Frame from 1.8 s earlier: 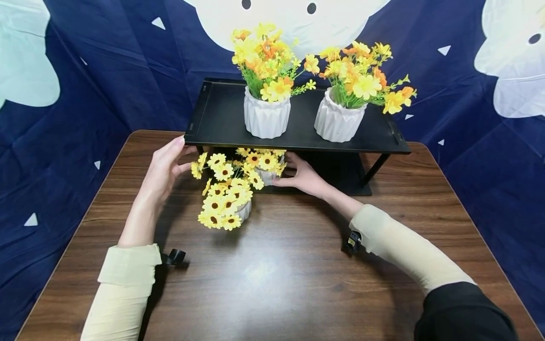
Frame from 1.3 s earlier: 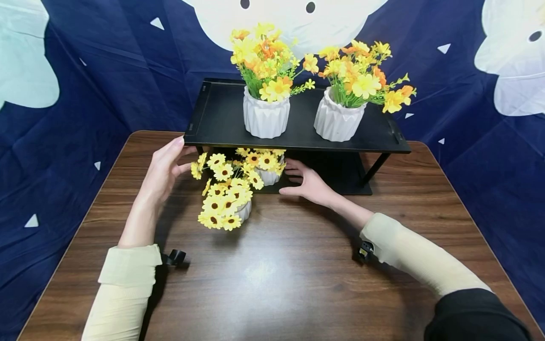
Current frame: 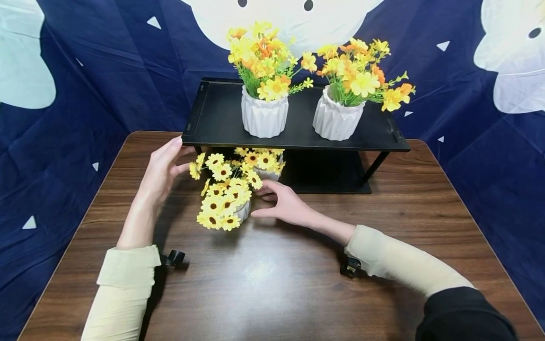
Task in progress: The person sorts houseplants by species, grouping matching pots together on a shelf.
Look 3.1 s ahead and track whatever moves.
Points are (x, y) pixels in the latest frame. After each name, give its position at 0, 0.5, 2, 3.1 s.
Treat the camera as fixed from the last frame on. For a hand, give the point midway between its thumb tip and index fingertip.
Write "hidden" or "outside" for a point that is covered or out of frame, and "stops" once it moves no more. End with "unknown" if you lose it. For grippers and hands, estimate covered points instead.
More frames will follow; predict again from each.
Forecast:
white ribbed pot of yellow dark-centered daisies: (227, 196) (227, 196) (227, 198) (249, 218)
right hand: (246, 201) (235, 203) (234, 200) (250, 218)

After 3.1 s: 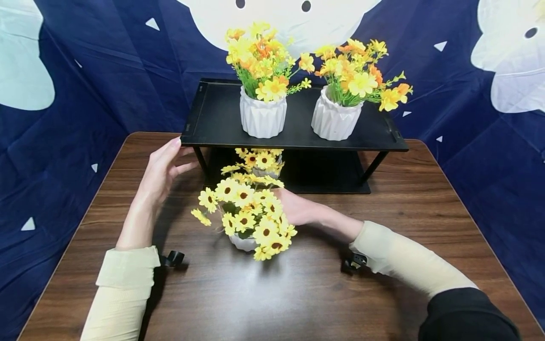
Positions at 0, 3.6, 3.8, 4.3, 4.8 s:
white ribbed pot of yellow dark-centered daisies: (248, 218) hidden (324, 168) stops

